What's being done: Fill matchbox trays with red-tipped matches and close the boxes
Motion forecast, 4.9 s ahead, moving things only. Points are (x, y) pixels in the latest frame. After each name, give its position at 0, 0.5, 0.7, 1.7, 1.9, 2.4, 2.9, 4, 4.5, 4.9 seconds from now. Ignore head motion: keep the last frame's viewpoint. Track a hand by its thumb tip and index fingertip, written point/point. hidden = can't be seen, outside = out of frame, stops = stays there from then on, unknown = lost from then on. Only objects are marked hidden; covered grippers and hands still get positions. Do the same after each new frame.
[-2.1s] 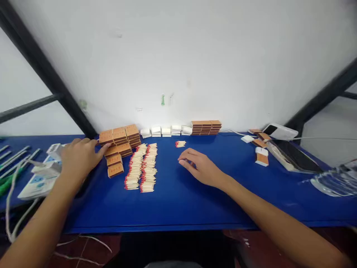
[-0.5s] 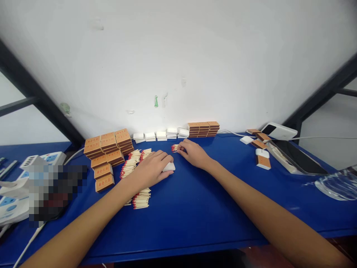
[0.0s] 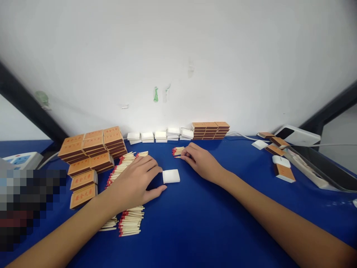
red-tipped match: (178, 157) (180, 158) (179, 158) (172, 173) (170, 181) (172, 183) (172, 183) hidden hidden hidden
right hand: (183, 157)/(184, 159) (188, 156)/(188, 159) (186, 156)/(187, 159) (178, 168)/(180, 170) (174, 176)/(178, 176) (185, 158)/(180, 155) (183, 159)/(184, 161) (182, 160)/(182, 161) (183, 163)/(183, 164) (181, 162)/(183, 164)

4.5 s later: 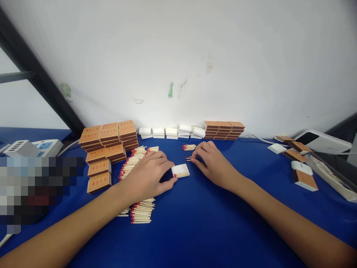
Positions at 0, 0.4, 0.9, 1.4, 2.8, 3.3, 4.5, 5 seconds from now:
red-tipped match: hidden hidden hidden (192, 156) (180, 171) hidden hidden hidden
right hand: (193, 159)/(193, 160) (192, 158)/(193, 161) (193, 157)/(190, 158) (194, 155)/(188, 150) (187, 168)/(187, 168) (185, 170)/(185, 173) (184, 168)/(184, 170) (195, 154)/(189, 149)

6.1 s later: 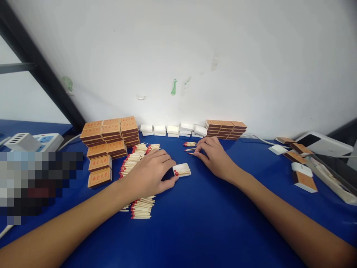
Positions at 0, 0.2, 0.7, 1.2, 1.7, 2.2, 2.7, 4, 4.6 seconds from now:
red-tipped match: (191, 153) (187, 159) hidden hidden hidden hidden hidden hidden hidden
red-tipped match: (190, 150) (190, 150) (190, 150) (190, 150) (189, 154) (181, 170) hidden hidden hidden
right hand: (195, 153)/(196, 154) (191, 157)/(191, 160) (190, 168)/(189, 170) (191, 156)/(189, 155) (192, 152)/(194, 154) (186, 166)/(184, 169) (187, 163)/(187, 166) (194, 150)/(190, 150) (193, 152)/(193, 153)

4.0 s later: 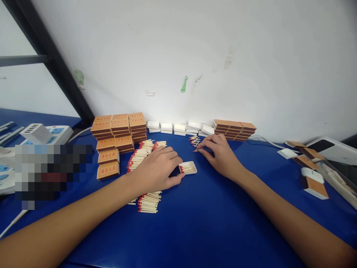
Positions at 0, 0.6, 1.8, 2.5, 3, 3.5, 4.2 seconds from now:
right hand: (201, 149)/(197, 148) (200, 150)/(200, 152) (196, 156)/(196, 159) (205, 148)/(198, 146) (203, 147)/(200, 149) (200, 148)/(199, 150) (201, 150)/(203, 152)

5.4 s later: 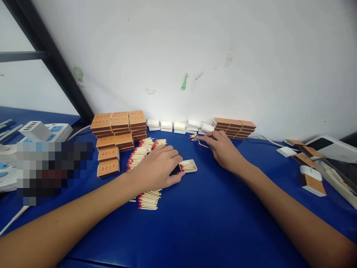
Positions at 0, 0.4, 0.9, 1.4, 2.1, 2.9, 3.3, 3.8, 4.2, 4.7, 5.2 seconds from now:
red-tipped match: hidden hidden hidden hidden hidden hidden (195, 148) (197, 152) (197, 153) (191, 164) hidden
right hand: (210, 142)/(197, 138) (207, 143)/(206, 146) (208, 145)/(209, 148) (205, 147)/(207, 149) (201, 148)/(203, 150) (201, 144)/(195, 138) (200, 145)/(201, 147) (202, 150)/(202, 153) (201, 151)/(201, 153) (197, 160)/(196, 164) (194, 147)/(200, 148)

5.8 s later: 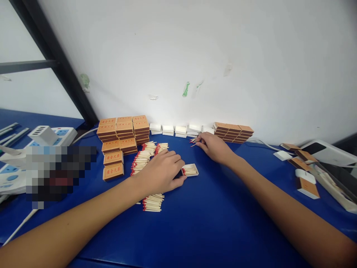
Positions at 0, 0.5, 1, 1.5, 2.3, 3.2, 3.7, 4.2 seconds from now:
red-tipped match: (195, 144) (197, 153) (191, 168) hidden hidden hidden hidden hidden
red-tipped match: hidden hidden hidden hidden (198, 144) (194, 153) hidden hidden
right hand: (198, 143)/(198, 143) (202, 151)/(203, 154) (195, 167)/(194, 168) (197, 167)/(196, 170) (202, 142)/(202, 145) (196, 152)/(198, 155) (192, 157)/(191, 157) (196, 143)/(197, 144)

